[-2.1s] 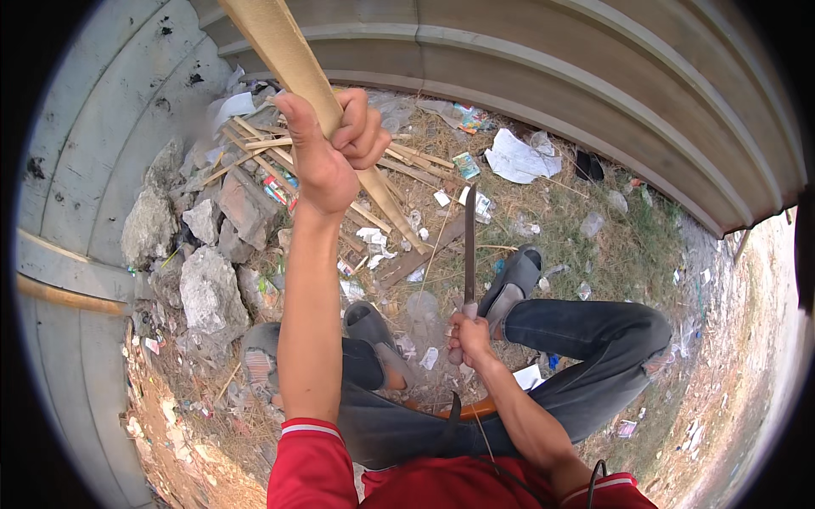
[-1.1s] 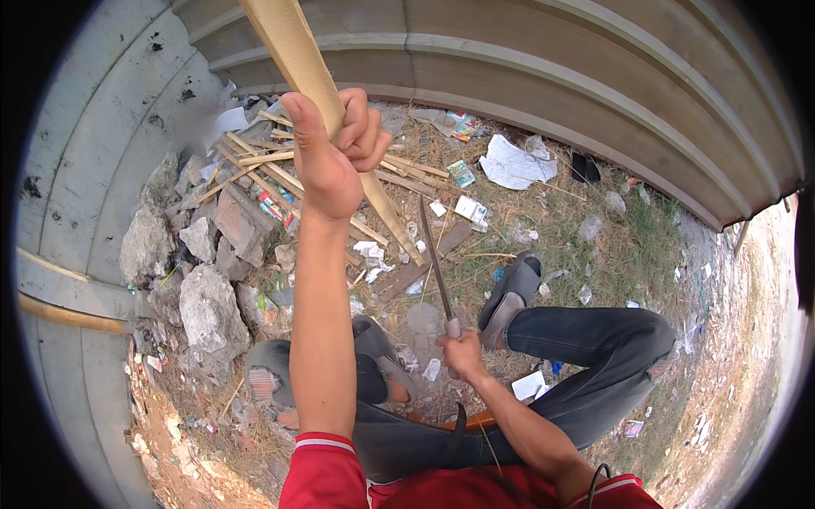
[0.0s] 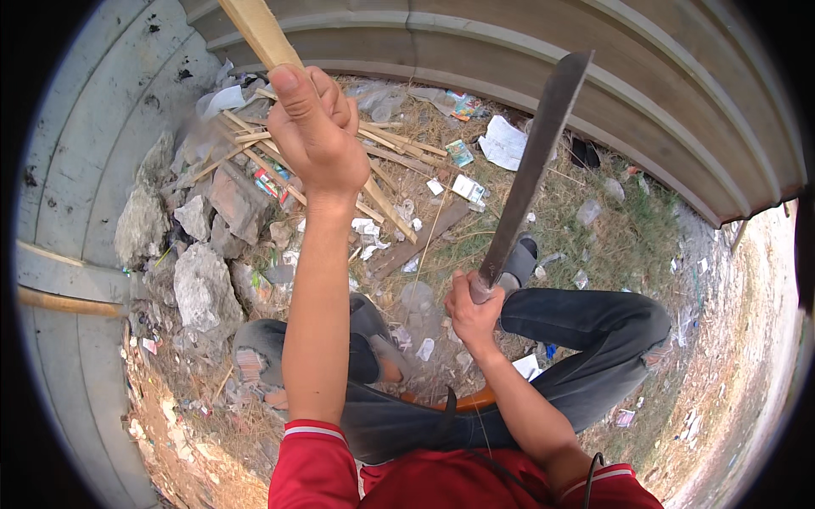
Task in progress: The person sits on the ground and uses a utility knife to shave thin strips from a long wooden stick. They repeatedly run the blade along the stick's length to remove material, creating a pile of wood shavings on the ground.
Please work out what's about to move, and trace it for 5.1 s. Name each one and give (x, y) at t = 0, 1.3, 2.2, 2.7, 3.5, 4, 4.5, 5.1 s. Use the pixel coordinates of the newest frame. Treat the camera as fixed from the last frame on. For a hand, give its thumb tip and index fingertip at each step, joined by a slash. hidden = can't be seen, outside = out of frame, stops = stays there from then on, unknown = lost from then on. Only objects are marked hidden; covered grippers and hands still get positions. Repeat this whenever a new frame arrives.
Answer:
long flat wooden stick: (295, 74) (348, 90) (340, 77) (344, 75) (320, 89) (323, 83) (287, 95) (278, 97)
machete: (525, 191) (457, 245) (439, 265) (463, 242) (469, 189) (460, 191) (439, 255) (443, 230)
left hand: (268, 71)/(320, 119) (296, 55)/(346, 112) (307, 55)/(341, 112) (309, 52)/(345, 108) (277, 69)/(322, 120) (280, 61)/(324, 113) (243, 81)/(295, 119) (241, 89)/(302, 120)
right hand: (455, 274)/(457, 294) (449, 308)/(450, 317) (442, 330)/(445, 333) (445, 316)/(447, 322) (440, 285)/(444, 294) (441, 286)/(445, 297) (438, 309)/(441, 313) (431, 305)/(437, 316)

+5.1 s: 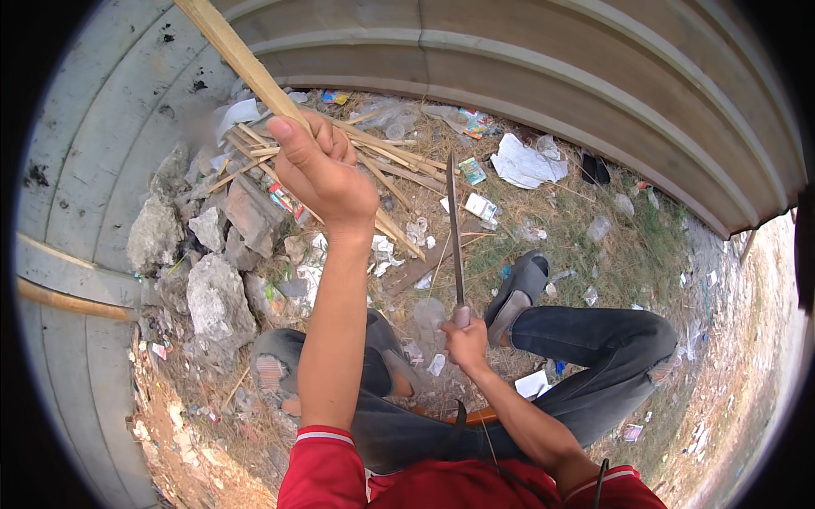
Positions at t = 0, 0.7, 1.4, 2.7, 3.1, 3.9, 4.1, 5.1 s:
long flat wooden stick: (299, 125) (312, 137) (276, 222) (458, 397) (525, 273) (347, 208) (356, 207) (350, 227)
machete: (456, 248) (459, 219) (625, 290) hidden hidden hidden hidden hidden
blue utility knife: (559, 366) (559, 366) (559, 366) (594, 312) (550, 309) (399, 204) (398, 220) (413, 241)
left hand: (264, 117)/(323, 146) (259, 120)/(321, 147) (205, 190)/(231, 197) outside/(420, 481) (437, 404)/(433, 383) (343, 228)/(359, 222) (349, 224)/(368, 227) (335, 246)/(364, 277)
right hand: (443, 322)/(449, 332) (451, 301)/(458, 311) (629, 325)/(636, 331) (596, 283)/(585, 278) (523, 251)/(505, 226) (382, 220)/(411, 216) (379, 236)/(406, 227) (386, 255)/(423, 251)

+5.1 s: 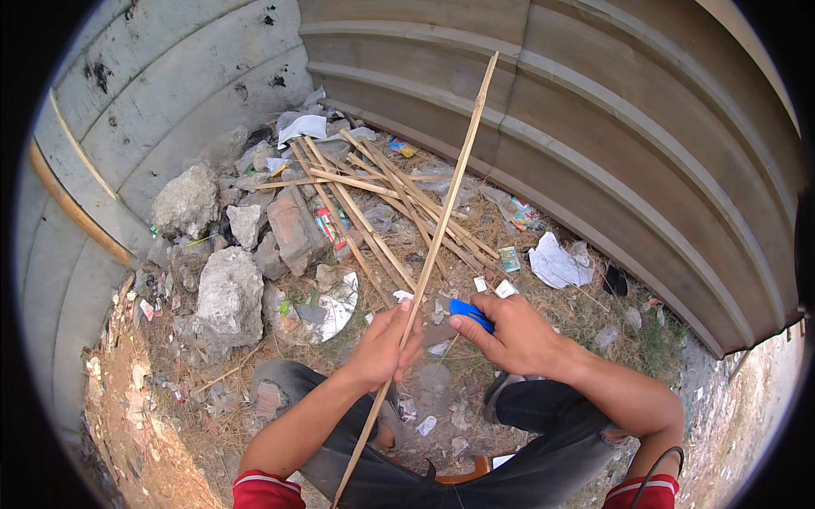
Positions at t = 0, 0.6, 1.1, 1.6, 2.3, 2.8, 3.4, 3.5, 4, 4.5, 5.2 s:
long flat wooden stick: (422, 286) (426, 312) (455, 345) (452, 343) (465, 347) (458, 349) (463, 370) (464, 370) (466, 371) (455, 349) (420, 360)
blue utility knife: (471, 314) (465, 292) (568, 219) (565, 226) (576, 259) (573, 252) (609, 238) (615, 236) (618, 249) (552, 247) (549, 251)
left hand: (403, 298)/(419, 333) (416, 307)/(424, 339) (430, 353)/(433, 381) (426, 355)/(426, 382) (433, 376)/(429, 390) (429, 370)/(424, 390) (438, 381)/(431, 406) (439, 381)/(432, 406) (433, 388)/(425, 411) (467, 345)/(477, 321) (425, 361)/(440, 333)
right hand: (456, 322)/(479, 325) (453, 298)/(479, 307) (554, 215)/(561, 234) (553, 226)/(571, 243) (562, 281)/(580, 280) (559, 262)/(566, 239) (588, 231)/(584, 242) (597, 225)/(591, 235) (605, 236)/(605, 247) (533, 243)/(535, 256) (601, 218)/(602, 244)

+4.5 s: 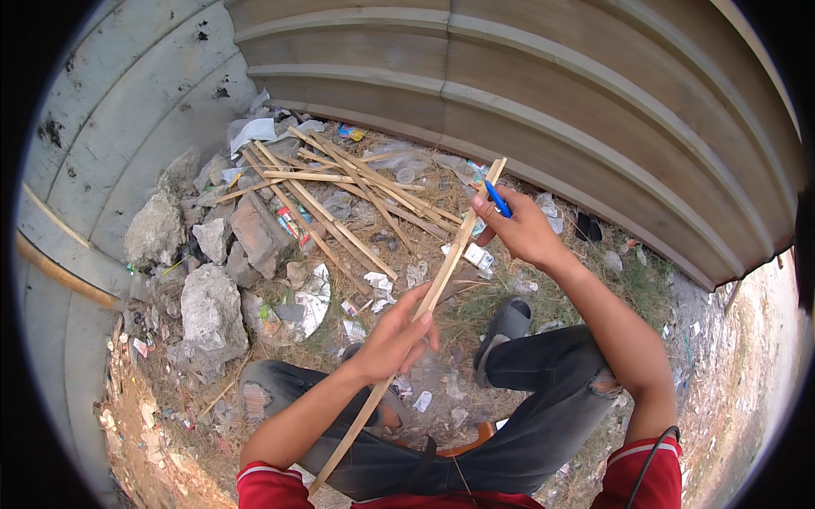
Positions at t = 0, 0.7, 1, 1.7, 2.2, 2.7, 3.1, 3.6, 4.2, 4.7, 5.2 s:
long flat wooden stick: (418, 321) (388, 337) (386, 308) (393, 327) (395, 329) (399, 346) (399, 327) (391, 329) (422, 327) (415, 329) (401, 331)
blue utility knife: (499, 201) (495, 206) (494, 208) (461, 247) (515, 211) (513, 194) (518, 202) (447, 257) (503, 206) (509, 206) (466, 258)
left hand: (427, 314)/(437, 289) (391, 337)/(403, 307) (393, 318)/(398, 281) (401, 340)/(404, 307) (403, 344)/(398, 303) (399, 363)/(396, 324) (398, 346)/(397, 304) (393, 333)/(409, 311) (411, 346)/(427, 319) (400, 345)/(430, 323) (410, 333)/(411, 294)
right hand: (477, 201)/(486, 214) (550, 165)/(558, 192) (483, 213)/(496, 224) (460, 241)/(486, 243) (505, 214)/(518, 231) (511, 197)/(529, 216) (504, 206)/(518, 223) (441, 261)/(462, 261) (471, 210)/(485, 232) (481, 213)/(489, 238) (452, 268)/(473, 275)

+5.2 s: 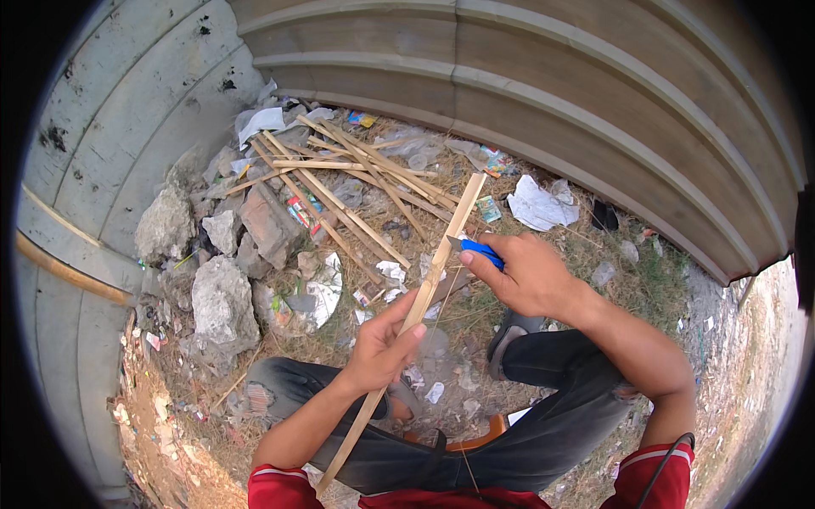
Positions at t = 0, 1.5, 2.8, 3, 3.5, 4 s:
long flat wooden stick: (411, 326) (421, 354) (408, 341) (413, 338) (406, 333) (390, 328)
blue utility knife: (480, 251) (574, 146) (538, 184) (530, 193) (480, 247) (450, 263)
left hand: (420, 328)/(422, 288) (420, 350)/(417, 313) (413, 351)/(423, 311) (419, 351)/(425, 309) (415, 345)/(413, 299) (403, 340)/(396, 299)
right hand: (465, 262)/(487, 268) (557, 152)/(563, 179) (546, 173)/(543, 202) (505, 189)/(501, 213) (459, 281)/(477, 263) (442, 262)/(467, 258)

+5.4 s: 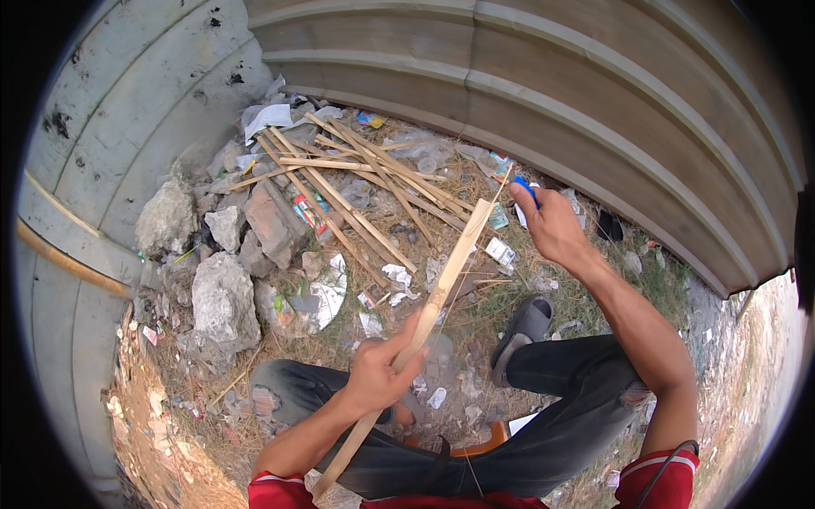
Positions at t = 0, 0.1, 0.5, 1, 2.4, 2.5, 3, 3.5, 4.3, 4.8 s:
long flat wooden stick: (413, 344) (431, 357) (410, 341) (429, 361) (418, 343) (413, 342) (408, 341) (420, 344) (409, 344) (426, 353)
blue utility knife: (526, 191) (579, 171) (497, 261) (589, 165) (551, 197) (528, 220) (470, 267) (567, 198) (482, 252) (708, 323)
right hand: (517, 199)/(534, 219) (558, 175)/(569, 204) (486, 266)/(506, 274) (563, 173)/(572, 201) (547, 203)/(553, 222) (520, 224)/(529, 237) (472, 262)/(492, 258) (560, 200)/(564, 209) (482, 252)/(504, 254) (778, 275)/(744, 326)

